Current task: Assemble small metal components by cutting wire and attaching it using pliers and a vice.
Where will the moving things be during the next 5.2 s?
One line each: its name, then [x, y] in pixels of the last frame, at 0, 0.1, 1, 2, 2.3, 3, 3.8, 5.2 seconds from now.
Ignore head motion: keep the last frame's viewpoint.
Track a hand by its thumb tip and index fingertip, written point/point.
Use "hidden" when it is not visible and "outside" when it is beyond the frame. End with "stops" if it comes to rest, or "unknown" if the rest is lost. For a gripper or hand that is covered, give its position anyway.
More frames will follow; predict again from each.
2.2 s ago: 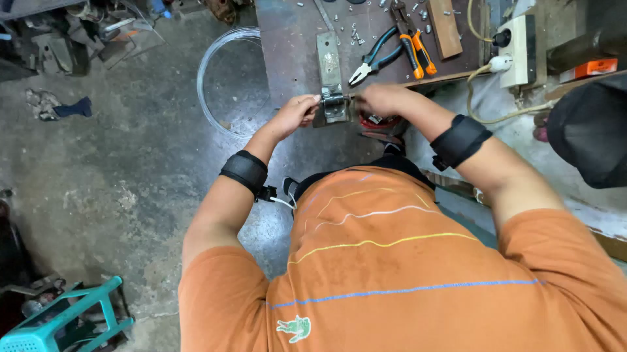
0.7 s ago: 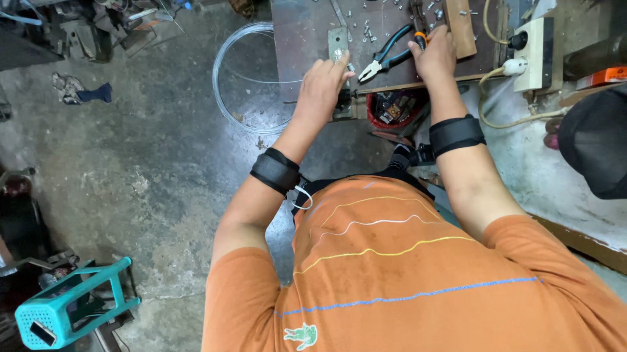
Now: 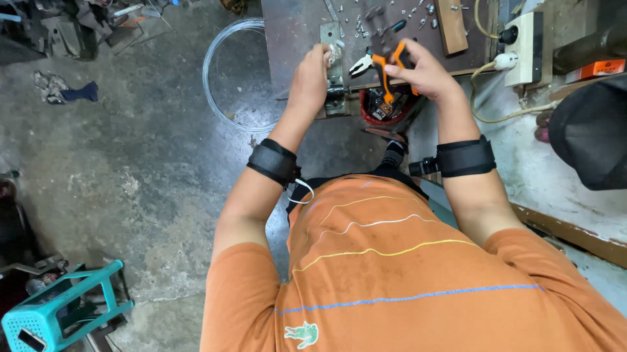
orange-handled wire cutters: [389, 57] [377, 69] [371, 78] [377, 82] [378, 79] [397, 58] [395, 58] [387, 46]
small wound wire spring: hidden hidden [338, 49] [348, 52] [351, 53] [372, 36] [376, 33] [350, 38]
left hand: [326, 55]/[327, 51] [326, 50]/[325, 50] [335, 58]/[333, 57] [344, 58]/[343, 58] [346, 57]/[344, 57] [347, 77]/[344, 73] [332, 40]/[324, 38] [350, 39]/[343, 28]
right hand: [387, 69]/[389, 57] [381, 80]/[380, 71] [377, 82]/[370, 78] [383, 80]/[372, 95] [373, 88]/[370, 97] [394, 67]/[408, 60] [395, 67]/[409, 62] [402, 57]/[397, 30]

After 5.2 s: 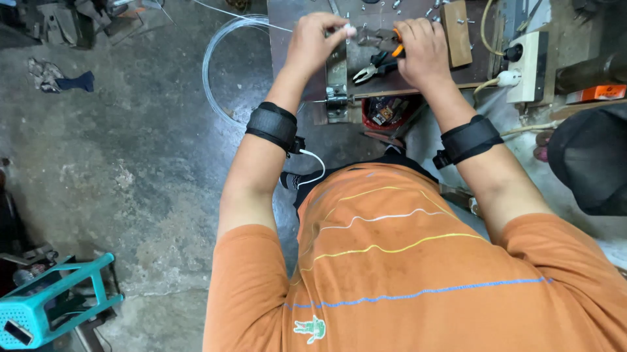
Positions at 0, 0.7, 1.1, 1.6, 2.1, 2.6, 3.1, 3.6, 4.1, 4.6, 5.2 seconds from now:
orange-handled wire cutters: [390, 39] [420, 25] [416, 23] [426, 36] stops
blue and black pliers: [375, 67] [375, 67] [375, 67] [372, 58] [374, 44] [371, 49] [370, 51] [369, 51] stops
small wound wire spring: [352, 31] [342, 26] [331, 22] [337, 32] [346, 34] [348, 28] [349, 34] stops
left hand: [352, 32]/[345, 22] [347, 34]/[350, 12] [332, 27]/[331, 19] [340, 39]/[341, 21] [347, 44]/[345, 30] [348, 35]/[343, 24] [350, 42]/[344, 31] stops
right hand: [404, 54]/[399, 25] [418, 46]/[449, 13] [410, 49]/[434, 17] [387, 72]/[387, 52] [389, 51]/[390, 49] [384, 46]/[370, 53] [381, 50]/[368, 59] stops

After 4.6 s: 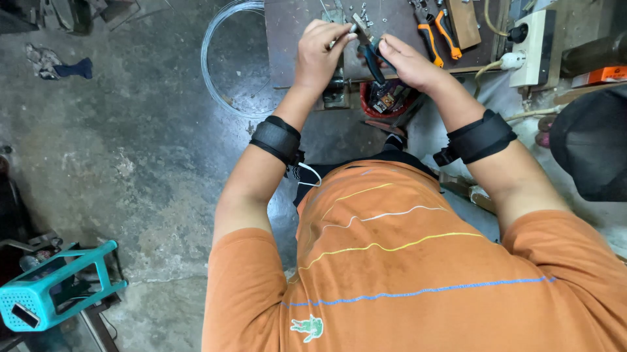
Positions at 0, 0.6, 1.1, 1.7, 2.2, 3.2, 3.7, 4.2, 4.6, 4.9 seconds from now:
blue and black pliers: [371, 50] [372, 50] [371, 51] [372, 50] [372, 54] [375, 56] [372, 60] [370, 61] [366, 62] [365, 63]
small wound wire spring: [353, 28] [353, 28] [352, 27] [351, 25] [352, 29] [353, 26] [350, 35] [350, 42] [345, 41] [347, 46]
left hand: [352, 36]/[349, 25] [352, 35]/[348, 25] [351, 36]/[349, 25] [350, 33]/[347, 22] [351, 37]/[348, 26] [347, 36]/[355, 19] [350, 40]/[350, 26] [353, 48]/[350, 35] [347, 46]/[347, 36] [351, 52]/[348, 42]
right hand: [381, 43]/[369, 51] [383, 43]/[369, 51] [381, 42]/[367, 53] [384, 41]/[370, 48] [384, 43]/[370, 52] [386, 50]/[373, 57] [383, 58]/[380, 65] [378, 63]/[378, 71] [376, 65]/[376, 71] [375, 65]/[371, 70]

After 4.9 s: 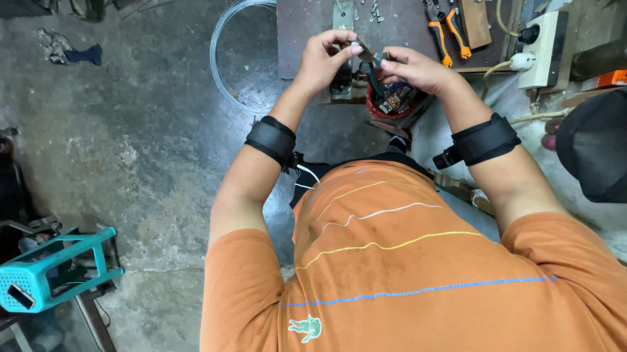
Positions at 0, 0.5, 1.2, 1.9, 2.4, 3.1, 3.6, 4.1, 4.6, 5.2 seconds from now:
blue and black pliers: [372, 62] [371, 59] [377, 57] [381, 59] [384, 60] [387, 45] [384, 39] [384, 39] [386, 40] [390, 32]
small wound wire spring: [355, 44] [356, 36] [362, 32] [368, 38] [366, 43] [364, 42] [355, 44] [356, 44] [359, 44] [361, 34]
left hand: [358, 50]/[356, 39] [357, 40]/[357, 31] [362, 35]/[363, 25] [371, 45]/[369, 33] [369, 50]/[366, 39] [364, 52]/[369, 15] [366, 57]/[359, 29] [364, 56]/[358, 33] [367, 57]/[362, 32] [365, 43]/[349, 2]
right hand: [382, 64]/[377, 69] [377, 68]/[373, 66] [384, 64]/[376, 60] [387, 70]/[385, 69] [387, 73]/[382, 70] [392, 65]/[388, 27] [402, 45]/[398, 18] [397, 46]/[393, 20] [401, 48]/[395, 23] [407, 38]/outside

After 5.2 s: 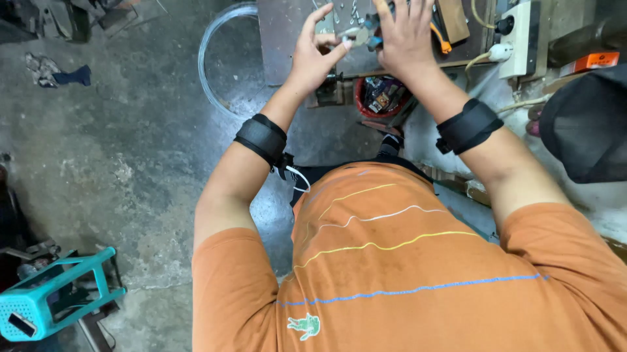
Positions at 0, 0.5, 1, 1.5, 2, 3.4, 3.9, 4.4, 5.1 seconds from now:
blue and black pliers: [372, 34] [368, 40] [379, 29] [372, 61] [372, 56] [367, 65] stops
small wound wire spring: [345, 38] [343, 46] [338, 46] [331, 40] [340, 43] hidden hidden hidden hidden
metal winding crank rod: [340, 81] [340, 81] [340, 81] [340, 81] [340, 81] [340, 81] [338, 86] [341, 68] [345, 66]
left hand: [349, 47]/[331, 7] [346, 50]/[330, 23] [343, 51]/[333, 41] [336, 48]/[336, 31] [342, 48]/[340, 37] [327, 30]/[329, 29] [295, 34]/[288, 35] [325, 85]/[322, 94] [326, 82]/[325, 89]
right hand: [390, 40]/outside [387, 38]/outside [389, 52]/[386, 4] [378, 75]/[390, 56] [365, 64]/[362, 46] unknown

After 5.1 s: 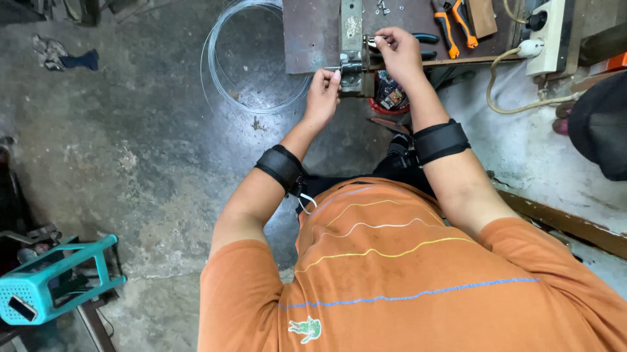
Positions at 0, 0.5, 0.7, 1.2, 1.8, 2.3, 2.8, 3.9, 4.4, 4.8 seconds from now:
metal winding crank rod: [365, 55] [366, 53] [367, 56] [364, 59] [362, 83] [369, 74] [360, 50] [361, 79] [361, 85] hidden
right hand: [375, 39]/[376, 34] [377, 33]/[378, 27] [377, 36]/[377, 26] [373, 49]/[372, 42] [374, 102]/[366, 94] [382, 81]/[374, 78] [367, 29]/[379, 21] [366, 81]/[368, 83] [378, 96]/[371, 96] unknown

